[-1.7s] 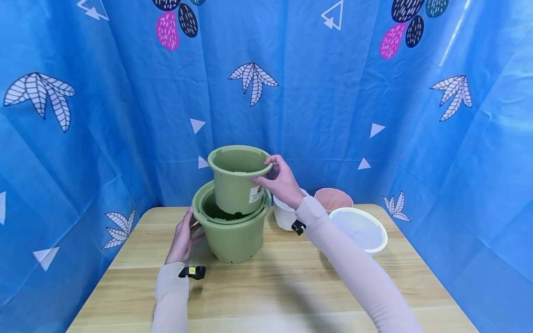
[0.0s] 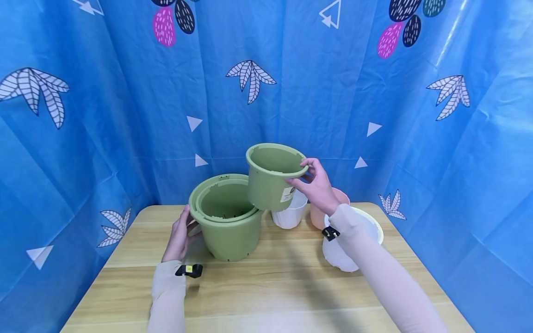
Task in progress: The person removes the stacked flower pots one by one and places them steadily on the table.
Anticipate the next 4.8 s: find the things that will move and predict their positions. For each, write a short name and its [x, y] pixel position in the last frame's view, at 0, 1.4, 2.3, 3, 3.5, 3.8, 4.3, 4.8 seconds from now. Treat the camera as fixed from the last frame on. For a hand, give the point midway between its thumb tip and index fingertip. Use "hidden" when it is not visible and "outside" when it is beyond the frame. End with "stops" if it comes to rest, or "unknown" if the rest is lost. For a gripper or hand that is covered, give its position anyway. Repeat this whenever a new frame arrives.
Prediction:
small green flower pot: [275, 177] [300, 201] [299, 221] [295, 235] stops
right hand: [291, 172] [317, 202] [313, 226] [306, 243] [306, 246] [307, 246] [306, 245] [314, 244]

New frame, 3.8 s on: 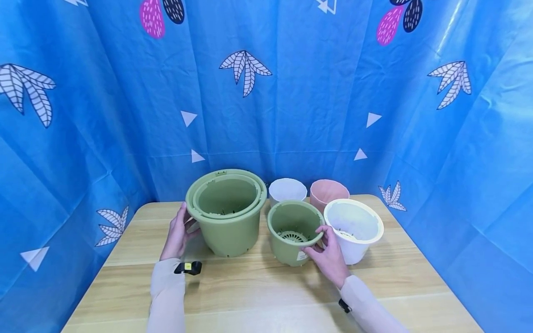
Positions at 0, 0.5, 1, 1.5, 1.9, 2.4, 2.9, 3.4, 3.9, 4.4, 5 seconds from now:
right hand: [306, 241] [305, 240] [313, 239] [327, 239] [319, 221] [274, 210] [249, 209] [256, 198] [248, 205] [236, 213] [238, 216]

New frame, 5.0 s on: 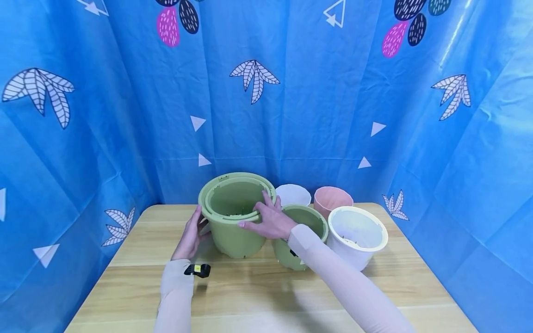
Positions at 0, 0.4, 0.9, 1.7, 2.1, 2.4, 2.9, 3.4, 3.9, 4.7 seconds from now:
medium green flower pot: [237, 209] [237, 209] [238, 209] [238, 209] [240, 208] [240, 207] [243, 202] [244, 200] stops
right hand: [244, 219] [245, 221] [246, 218] [246, 221] [248, 219] [249, 218] [253, 208] [258, 203] [267, 187] [262, 189]

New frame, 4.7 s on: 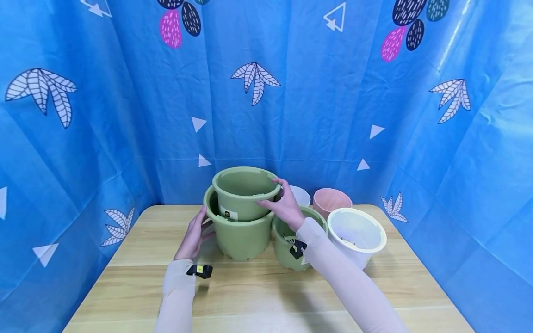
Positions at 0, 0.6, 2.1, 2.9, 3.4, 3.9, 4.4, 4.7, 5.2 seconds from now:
medium green flower pot: [246, 197] [244, 196] [242, 193] [244, 191] [251, 183] [257, 174] [257, 175] [258, 187] [252, 225]
large green flower pot: [242, 230] [242, 230] [242, 229] [242, 229] [243, 228] [245, 225] [247, 229] [248, 240] [247, 218]
right hand: [262, 190] [261, 189] [260, 183] [262, 182] [273, 174] [280, 163] [284, 164] [290, 176] [287, 214]

